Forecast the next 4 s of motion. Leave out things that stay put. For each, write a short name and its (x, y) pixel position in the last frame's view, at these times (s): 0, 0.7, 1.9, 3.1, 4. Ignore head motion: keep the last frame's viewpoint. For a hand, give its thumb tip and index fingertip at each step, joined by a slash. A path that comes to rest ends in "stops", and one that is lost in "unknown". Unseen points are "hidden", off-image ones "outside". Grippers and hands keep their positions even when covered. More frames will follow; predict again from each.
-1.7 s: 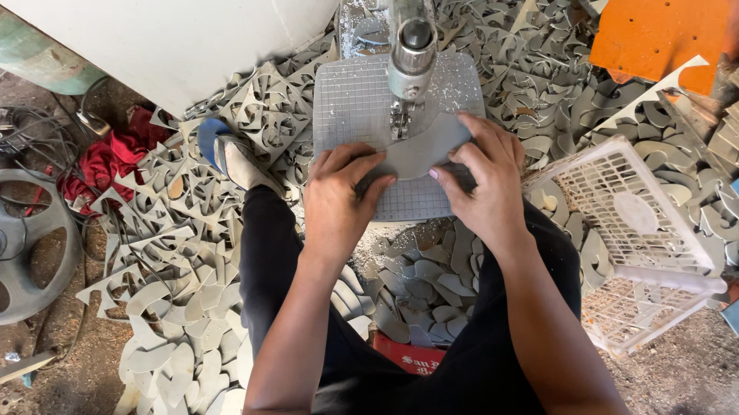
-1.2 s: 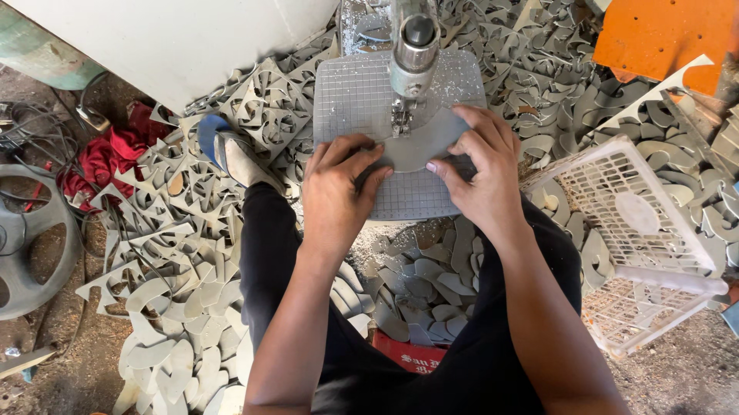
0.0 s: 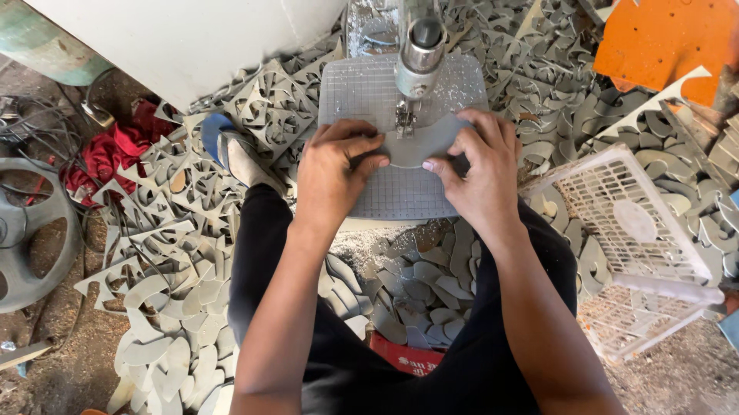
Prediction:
left hand: (386, 164)/(382, 138) (380, 154)/(371, 124) (425, 160)/(365, 111) (414, 165)/(382, 89) (412, 167)/(391, 104)
right hand: (429, 165)/(458, 156) (441, 163)/(450, 137) (428, 166)/(450, 144) (419, 178)/(452, 146) (419, 186)/(446, 155)

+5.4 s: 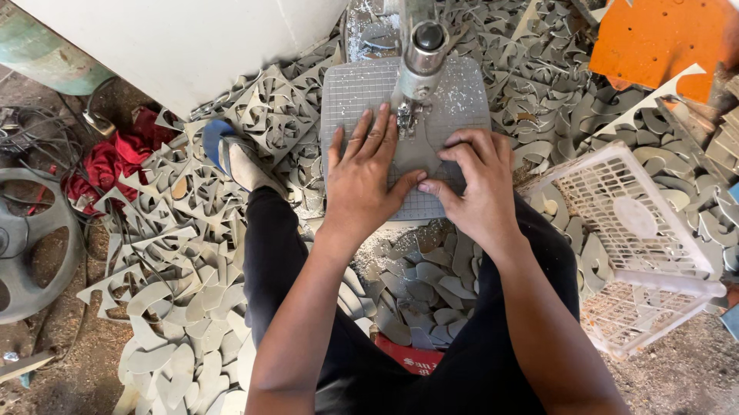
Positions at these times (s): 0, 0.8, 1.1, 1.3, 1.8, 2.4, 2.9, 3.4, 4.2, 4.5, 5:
curved gray sheet piece: (413, 152) (409, 149) (407, 145) (408, 144) (408, 141) (408, 139) (409, 138) (412, 134) (416, 127) (416, 124) (417, 120)
left hand: (422, 176)/(390, 117) (408, 174)/(392, 110) (403, 170)/(392, 108) (402, 167)/(392, 108) (398, 160)/(392, 106) (394, 150)/(385, 116) (401, 169)/(387, 130) (400, 162)/(386, 126) (399, 155)/(387, 120) (397, 152)/(386, 118) (398, 148)/(387, 117)
right hand: (422, 185)/(445, 160) (406, 185)/(438, 125) (401, 183)/(434, 113) (399, 181)/(435, 114) (394, 176)/(433, 116) (385, 168)/(434, 123) (406, 187)/(439, 114) (405, 182)/(439, 113) (407, 179)/(432, 115) (406, 176)/(432, 116) (408, 178)/(437, 118)

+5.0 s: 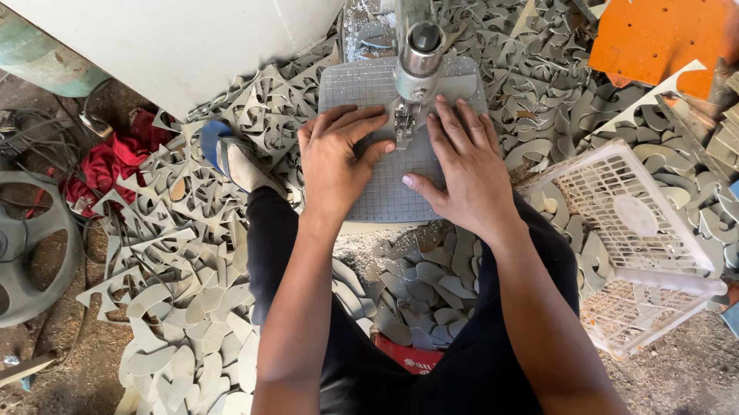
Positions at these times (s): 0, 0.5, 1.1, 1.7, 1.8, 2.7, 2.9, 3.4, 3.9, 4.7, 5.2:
curved gray sheet piece: (416, 120) (417, 118) (421, 113) (423, 111) (423, 111) (370, 146) (371, 146) (371, 196) (451, 293) hidden hidden
left hand: (396, 149)/(385, 118) (393, 145)/(384, 116) (392, 140)/(383, 111) (394, 135)/(385, 105) (393, 134)/(385, 105) (390, 203)/(371, 193) (376, 204)/(380, 186) (367, 217)/(375, 213) (439, 301)/(448, 290) (364, 257)/(366, 250) (435, 278)/(435, 274)
right hand: (407, 179)/(436, 117) (409, 179)/(436, 118) (411, 176)/(436, 122) (412, 172)/(437, 120) (411, 171)/(437, 118) (428, 212)/(423, 179) (395, 224)/(389, 184) (412, 240)/(411, 221) (613, 254)/(641, 228) (459, 171)/(469, 143) (458, 173)/(467, 144)

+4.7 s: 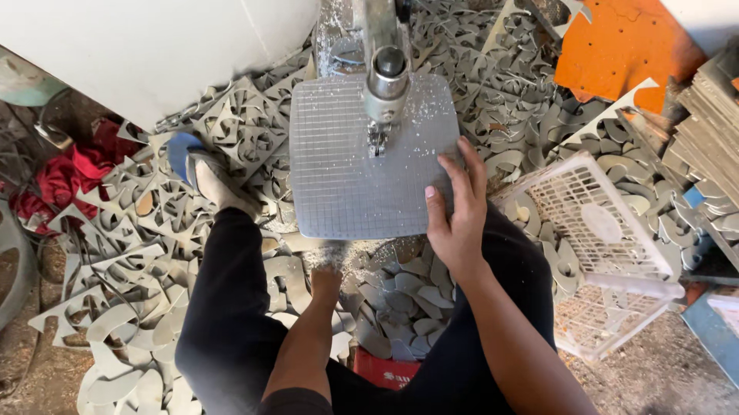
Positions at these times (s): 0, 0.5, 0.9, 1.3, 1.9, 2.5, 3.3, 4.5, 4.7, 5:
curved gray sheet piece: hidden (407, 283) (406, 229) (403, 196) (397, 194) (399, 183) (396, 180) stops
left hand: (342, 270)/(344, 263) (413, 290)/(413, 286) (401, 231)/(398, 207) (367, 207)/(363, 201) (363, 214)/(358, 187) (371, 197)/(367, 172) (371, 194)/(367, 168) (367, 187)/(367, 163) stops
right hand: (433, 186)/(442, 158) (432, 188)/(441, 159) (438, 224)/(432, 206) (443, 204)/(443, 190) (434, 211)/(437, 187) (425, 211)/(428, 180) (419, 207)/(425, 177) (416, 202)/(424, 180) stops

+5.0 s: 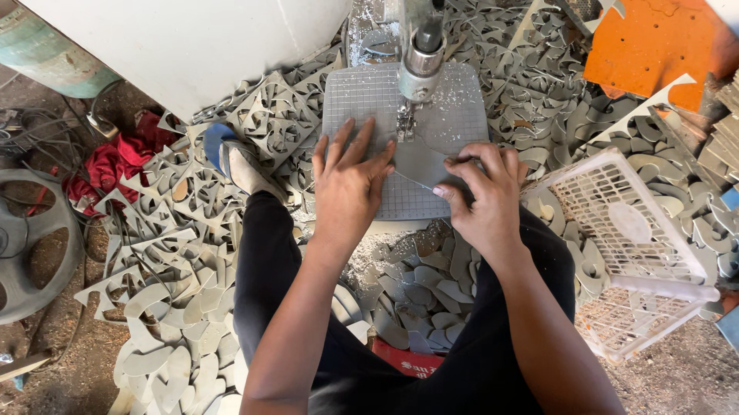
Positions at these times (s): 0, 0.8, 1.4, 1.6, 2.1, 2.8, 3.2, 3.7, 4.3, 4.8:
curved gray sheet piece: (420, 164) (417, 161) (414, 158) (414, 158) (412, 156) (412, 151) (413, 148) stops
left hand: (391, 170)/(394, 147) (410, 176)/(382, 138) (417, 173)/(381, 128) (417, 171)/(381, 125) (412, 168)/(381, 118) (405, 162)/(386, 107) (406, 159)/(387, 105) (404, 155)/(381, 100) (402, 150)/(381, 105) (408, 154)/(386, 108)
right hand: (438, 188)/(448, 169) (430, 186)/(444, 171) (425, 183)/(442, 169) (424, 183)/(441, 169) (417, 180)/(437, 168) (408, 177)/(431, 169) (406, 174)/(430, 167) (400, 170)/(426, 163) (394, 164)/(419, 156) (407, 180)/(423, 161)

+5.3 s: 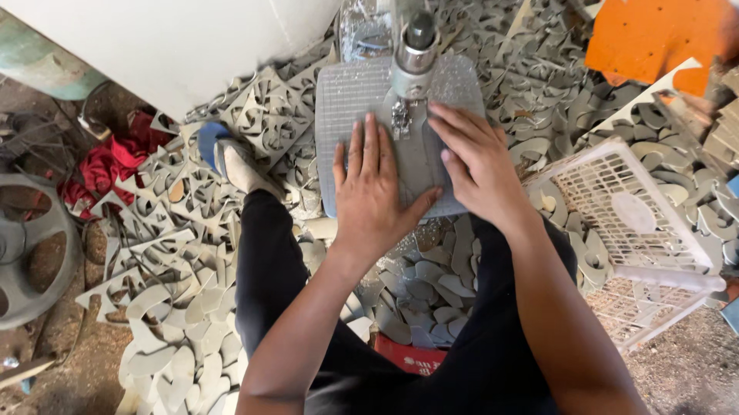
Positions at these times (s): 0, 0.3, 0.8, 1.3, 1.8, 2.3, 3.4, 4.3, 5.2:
curved gray sheet piece: (412, 159) (409, 155) (404, 149) (398, 143) (397, 136) (396, 129) (400, 117) (369, 109) (450, 238)
left hand: (436, 195)/(377, 125) (429, 192)/(378, 122) (420, 193)/(378, 118) (400, 191)/(366, 120) (385, 180)/(349, 115) (374, 165)/(341, 114) (367, 126)/(345, 92) (361, 150)/(353, 125) (328, 166)/(347, 151)
right hand: (447, 155)/(433, 124) (439, 153)/(424, 118) (438, 151)/(426, 119) (437, 150)/(427, 120) (438, 153)/(429, 124) (440, 157)/(431, 129) (406, 189)/(427, 141) (482, 153)/(494, 121) (507, 237)/(505, 238)

